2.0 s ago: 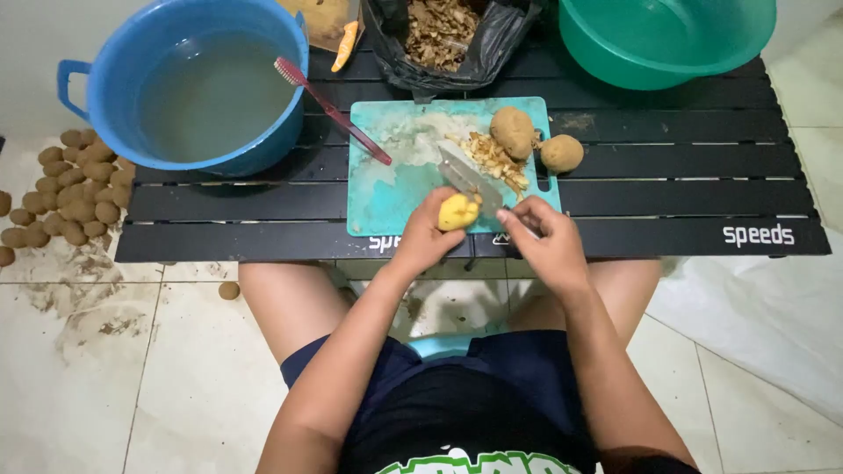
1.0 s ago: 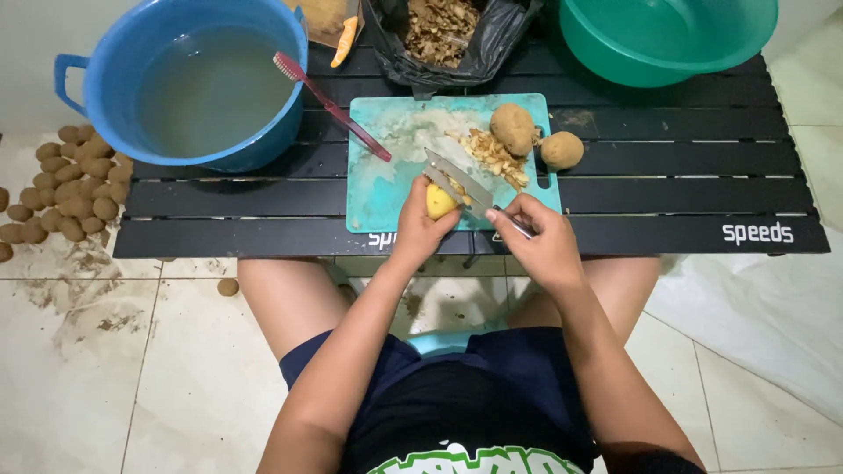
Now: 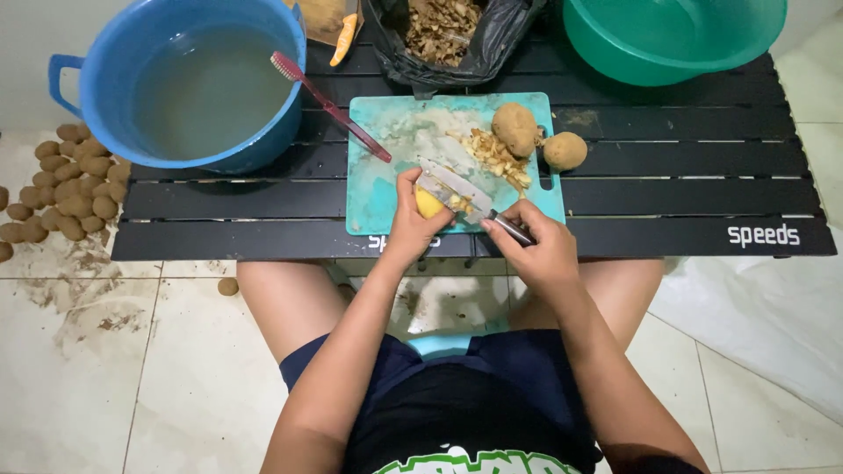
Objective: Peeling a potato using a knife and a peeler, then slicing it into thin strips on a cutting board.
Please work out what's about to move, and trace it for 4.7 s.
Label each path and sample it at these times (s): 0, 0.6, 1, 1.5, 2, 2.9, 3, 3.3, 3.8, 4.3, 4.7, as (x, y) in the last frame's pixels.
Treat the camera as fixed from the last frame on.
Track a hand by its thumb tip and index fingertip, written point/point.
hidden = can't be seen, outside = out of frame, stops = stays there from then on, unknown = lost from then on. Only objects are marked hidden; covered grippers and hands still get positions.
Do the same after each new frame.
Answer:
steel peeler knife with dark handle: (474, 204) (472, 201) (492, 177) (471, 205) (467, 189) (477, 195) (483, 185) (493, 177) (480, 194) (500, 174) (460, 209)
left hand: (453, 209)/(424, 174) (453, 210)/(422, 172) (460, 216)/(435, 176) (448, 212)/(427, 178) (445, 213)/(425, 182) (445, 211)/(431, 183) (447, 213)/(433, 183) (445, 211)/(432, 180) (451, 219)/(433, 178) (431, 192)/(432, 163) (405, 170)/(422, 174)
right hand: (488, 225)/(502, 227) (488, 223)/(497, 225) (506, 199)/(514, 204) (489, 229)/(499, 233) (482, 208)/(492, 211) (494, 217)/(506, 217) (497, 206)/(507, 211) (506, 203)/(512, 210) (498, 216)/(506, 222) (519, 194)/(524, 207) (471, 233)/(484, 230)

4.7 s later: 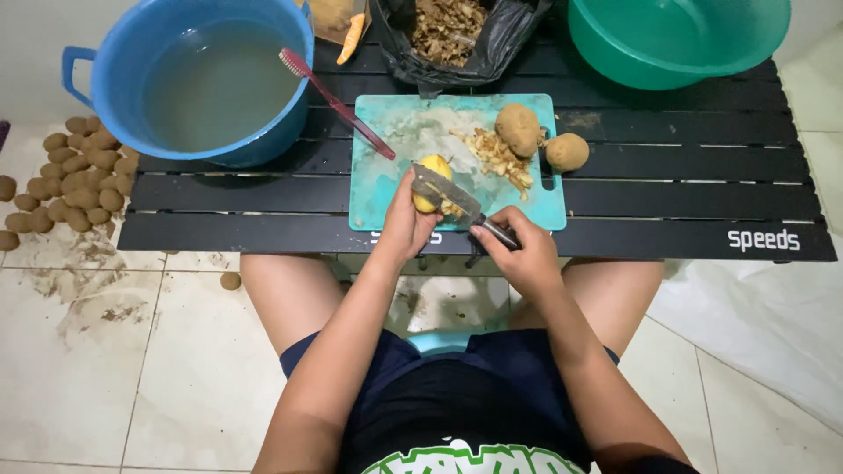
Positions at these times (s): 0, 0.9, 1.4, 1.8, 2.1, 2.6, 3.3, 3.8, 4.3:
peeled yellow potato: (431, 183) (449, 203) (429, 161) (444, 167) (440, 176) (443, 171) (435, 176) (442, 178) (434, 177)
steel peeler knife with dark handle: (465, 207) (505, 168) (480, 146) (486, 161) (475, 182) (482, 181) (473, 185) (476, 168) (473, 186)
left hand: (411, 168)/(428, 172) (437, 187)/(449, 179) (449, 177)/(415, 149) (459, 183)/(437, 142) (456, 192)/(436, 147) (459, 188)/(439, 141) (446, 197)/(438, 153) (456, 200)/(443, 153) (446, 200)/(438, 150)
right hand: (475, 231)/(488, 228) (517, 187)/(520, 199) (485, 180)/(496, 175) (499, 187)/(498, 178) (483, 205)/(493, 205) (488, 202)/(497, 211) (481, 205)/(492, 210) (484, 189)/(495, 207) (483, 209)/(495, 215)

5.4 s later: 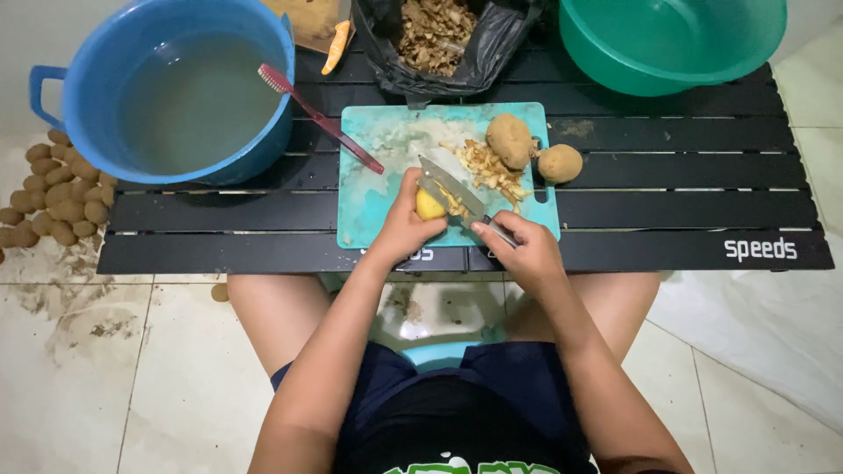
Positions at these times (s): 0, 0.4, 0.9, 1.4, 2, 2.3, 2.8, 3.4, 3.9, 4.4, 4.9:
steel peeler knife with dark handle: (469, 203) (468, 194) (467, 213) (474, 188) (472, 205) (496, 182) (497, 182) (468, 220) (468, 212) (473, 193) (464, 215)
left hand: (441, 223)/(433, 180) (447, 226)/(436, 185) (442, 219)/(428, 172) (447, 227)/(439, 177) (433, 223)/(429, 186) (422, 187)/(427, 176) (417, 179)/(435, 159) (451, 215)/(429, 172) (445, 224)/(437, 179) (454, 229)/(448, 191) (441, 220)/(428, 180)
right hand: (479, 227)/(493, 243) (480, 217)/(491, 238) (477, 234)/(491, 245) (484, 214)/(495, 238) (484, 228)/(494, 247) (505, 207)/(501, 233) (504, 212)/(502, 230) (474, 239)/(486, 241) (477, 234)/(491, 244) (485, 221)/(491, 237) (472, 240)/(488, 251)

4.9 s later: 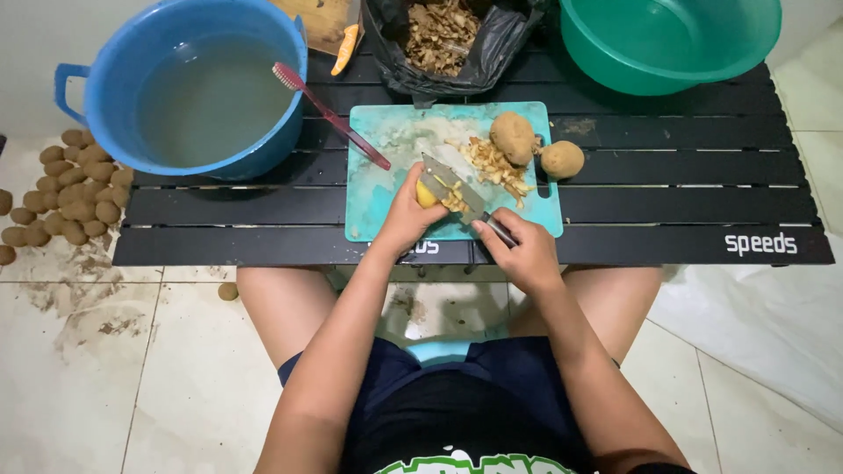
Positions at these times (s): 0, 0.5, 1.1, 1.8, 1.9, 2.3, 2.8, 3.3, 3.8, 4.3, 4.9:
steel peeler knife with dark handle: (469, 201) (471, 200) (495, 175) (478, 188) (466, 197) (459, 202) (463, 193) (478, 169) (467, 202) (480, 174) (477, 214)
left hand: (447, 209)/(434, 170) (450, 212)/(439, 176) (455, 211)/(443, 173) (413, 164)/(427, 161) (412, 164)/(427, 165) (408, 165)/(430, 180) (416, 169)/(436, 159) (419, 173)/(438, 165) (417, 178)/(433, 164) (426, 187)/(445, 175) (414, 178)/(427, 166)
right hand: (477, 226)/(493, 237) (484, 221)/(493, 235) (504, 199)/(503, 219) (490, 214)/(494, 229) (476, 221)/(487, 231) (469, 220)/(481, 228) (471, 214)/(484, 227) (485, 189)/(490, 209) (474, 225)/(489, 238) (495, 200)/(498, 220) (487, 235)/(499, 251)

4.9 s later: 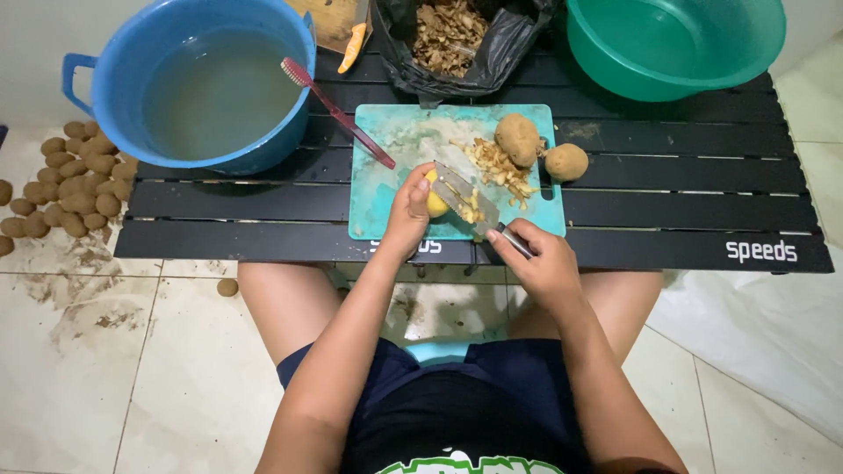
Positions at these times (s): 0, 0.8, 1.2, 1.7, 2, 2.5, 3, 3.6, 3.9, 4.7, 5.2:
peeled yellow potato: (437, 195) (442, 199) (449, 203) (431, 179) (471, 186) (454, 184) (443, 182) (408, 165) (384, 163) (373, 161) (375, 161)
steel peeler knife with dark handle: (483, 215) (483, 214) (488, 187) (480, 189) (480, 184) (503, 184) (509, 181) (514, 179) (482, 197) (458, 211) (474, 224)
left hand: (420, 178)/(433, 166) (430, 183)/(443, 171) (436, 187)/(451, 180) (435, 179)/(420, 160) (488, 193)/(462, 167) (469, 188)/(443, 164) (459, 185)/(434, 161) (427, 172)/(401, 147) (394, 161)/(372, 148) (376, 154)/(359, 147) (377, 153)/(360, 146)
right hand: (493, 236)/(505, 252) (494, 237)/(508, 252) (500, 210)/(510, 225) (494, 217)/(501, 203) (493, 214)/(497, 207) (512, 218)/(516, 210) (515, 213)/(518, 207) (529, 210)/(528, 203) (500, 228)/(502, 215) (471, 243)/(472, 220) (501, 250)/(498, 228)

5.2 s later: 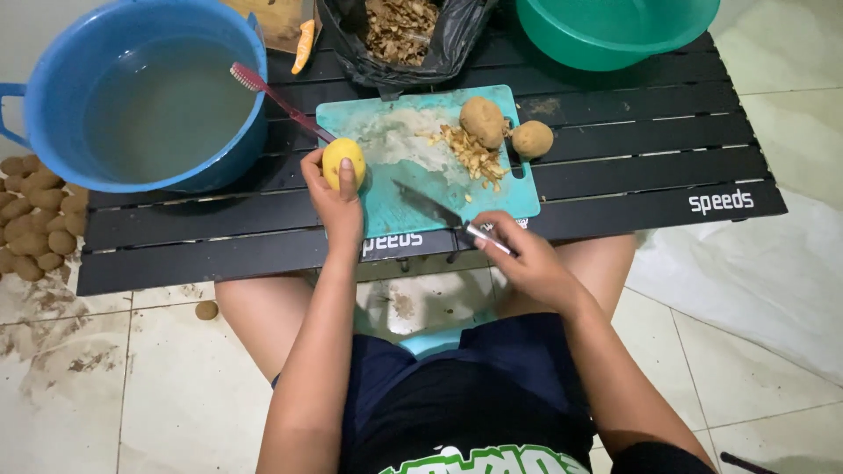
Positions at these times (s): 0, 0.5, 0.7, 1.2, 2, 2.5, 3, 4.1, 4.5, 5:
peeled yellow potato: (344, 165) (345, 163) (345, 164) (345, 163) (344, 164) (344, 164) (344, 163) (345, 166) (349, 165) (184, 95)
steel peeler knife with dark handle: (452, 219) (478, 211) (485, 208) (494, 195) (464, 172) stops
left hand: (345, 157)/(327, 151) (347, 157)/(329, 152) (347, 157)/(329, 152) (348, 156)/(328, 151) (348, 157)/(328, 151) (347, 157)/(328, 152) (348, 157)/(328, 152) (345, 159)/(328, 153) (329, 159)/(332, 151) (182, 91)/(149, 68)
right hand: (482, 241)/(476, 220) (506, 234)/(500, 211) (505, 235)/(503, 211) (505, 223)/(513, 202) (459, 234)/(468, 223) (453, 243)/(465, 240) (443, 244)/(441, 231) (505, 157)/(493, 146) (487, 175)/(489, 165) (415, 212)/(414, 206)

